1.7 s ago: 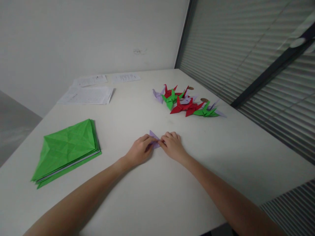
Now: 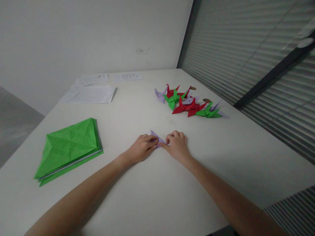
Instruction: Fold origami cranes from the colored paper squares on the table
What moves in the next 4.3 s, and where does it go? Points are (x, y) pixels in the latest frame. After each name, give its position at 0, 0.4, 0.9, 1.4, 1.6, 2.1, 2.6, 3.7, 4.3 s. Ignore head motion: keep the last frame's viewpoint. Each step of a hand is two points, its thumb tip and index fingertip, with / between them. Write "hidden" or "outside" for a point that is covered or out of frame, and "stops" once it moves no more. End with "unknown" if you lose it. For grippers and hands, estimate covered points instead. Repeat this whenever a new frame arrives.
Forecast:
light purple origami paper: (158, 140) (158, 140) (158, 140) (156, 140) (158, 145) (161, 145) (162, 147) (156, 138) (156, 139)
left hand: (157, 147)/(160, 143) (157, 147)/(160, 143) (156, 148)/(161, 142) (159, 156)/(160, 139) (152, 143)/(159, 134) (160, 146)/(162, 136) (165, 161)/(165, 149) (155, 144)/(152, 146) (154, 143)/(150, 145)
right hand: (159, 141)/(167, 143) (163, 140)/(168, 141) (161, 146)/(159, 144) (161, 143)/(158, 144) (162, 144)/(158, 144) (162, 144)/(166, 141) (162, 143)/(162, 146) (160, 142)/(160, 143) (159, 141)/(162, 144)

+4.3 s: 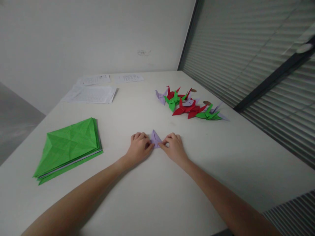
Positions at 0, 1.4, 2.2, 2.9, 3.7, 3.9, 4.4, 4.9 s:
left hand: (154, 144)/(150, 146) (151, 153)/(155, 152) (152, 154)/(155, 154) (153, 156)/(160, 148) (154, 151)/(158, 147) (156, 157)/(158, 147) (155, 154)/(158, 151) (156, 158)/(160, 156)
right hand: (158, 142)/(162, 145) (162, 143)/(166, 143) (159, 145)/(162, 143) (160, 146)/(159, 141) (162, 149)/(159, 147) (164, 152)/(158, 148) (161, 145)/(162, 147) (159, 145)/(162, 145)

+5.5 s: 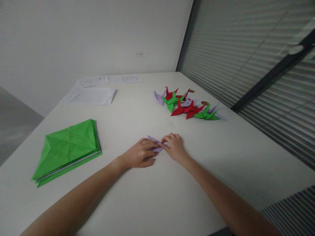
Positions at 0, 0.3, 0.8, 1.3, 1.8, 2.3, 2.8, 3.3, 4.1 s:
left hand: (154, 160)/(158, 157) (154, 161)/(158, 157) (155, 162)/(160, 155) (155, 163)/(163, 152) (155, 163)/(163, 152) (155, 161)/(161, 156) (155, 161)/(161, 157) (155, 161)/(157, 160) (156, 160)/(156, 160)
right hand: (160, 144)/(161, 144) (162, 143)/(165, 141) (164, 142)/(167, 140) (161, 145)/(161, 146) (161, 145)/(161, 146) (161, 145)/(162, 146) (161, 146)/(162, 147) (165, 145)/(165, 147) (166, 142)/(166, 139)

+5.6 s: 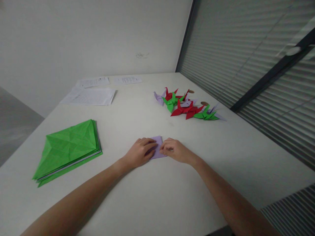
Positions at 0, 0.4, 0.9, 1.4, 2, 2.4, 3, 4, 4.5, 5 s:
light purple origami paper: (157, 147) (155, 148) (157, 146) (157, 146) (157, 146) (158, 146) (162, 152) (160, 156) (156, 157) (161, 146)
left hand: (154, 150)/(159, 146) (147, 148)/(155, 133) (150, 150)/(159, 144) (154, 153)/(159, 144) (158, 155)/(160, 142) (153, 148)/(156, 138) (157, 156)/(160, 140) (150, 150)/(150, 152) (147, 152)/(149, 150) (166, 157)/(162, 146)
right hand: (159, 152)/(163, 156) (161, 152)/(159, 152) (163, 153)/(160, 148) (164, 152)/(161, 149) (163, 148)/(162, 150) (167, 142)/(166, 145) (165, 146)/(161, 145) (161, 149)/(165, 152) (160, 151)/(163, 154) (164, 147)/(163, 132)

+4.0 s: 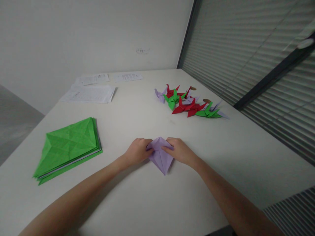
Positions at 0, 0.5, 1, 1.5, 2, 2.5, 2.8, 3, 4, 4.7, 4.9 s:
light purple origami paper: (160, 154) (157, 155) (162, 144) (159, 140) (158, 140) (157, 139) (155, 140) stops
left hand: (151, 149)/(151, 150) (148, 150)/(150, 149) (167, 156)/(163, 145) (153, 148)/(153, 151) (155, 152)/(153, 154) (156, 149)/(152, 151) (156, 146)/(151, 146) (154, 144)/(154, 141) (152, 143)/(157, 141) stops
right hand: (162, 147)/(165, 150) (161, 149)/(164, 153) (165, 146)/(164, 130) (168, 140)/(163, 139) (165, 151)/(161, 150) (166, 147)/(166, 147) (165, 145)/(166, 146) (162, 145)/(166, 147) (163, 147)/(160, 146) (167, 144)/(164, 142) (166, 144)/(165, 142)

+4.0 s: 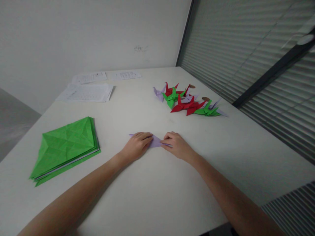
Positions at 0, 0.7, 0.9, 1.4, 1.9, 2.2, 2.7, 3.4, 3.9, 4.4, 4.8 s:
left hand: (151, 142)/(156, 139) (151, 143)/(157, 140) (150, 143)/(156, 140) (150, 145)/(151, 144) (151, 144)/(151, 144) (151, 144)/(152, 143) (150, 143)/(151, 143) (150, 141)/(147, 141) stops
right hand: (162, 145)/(159, 144) (166, 143)/(163, 140) (165, 143)/(164, 141) (164, 143)/(163, 142) (164, 138)/(164, 137) (164, 140)/(165, 137) (165, 144)/(162, 141) (164, 141)/(164, 142) stops

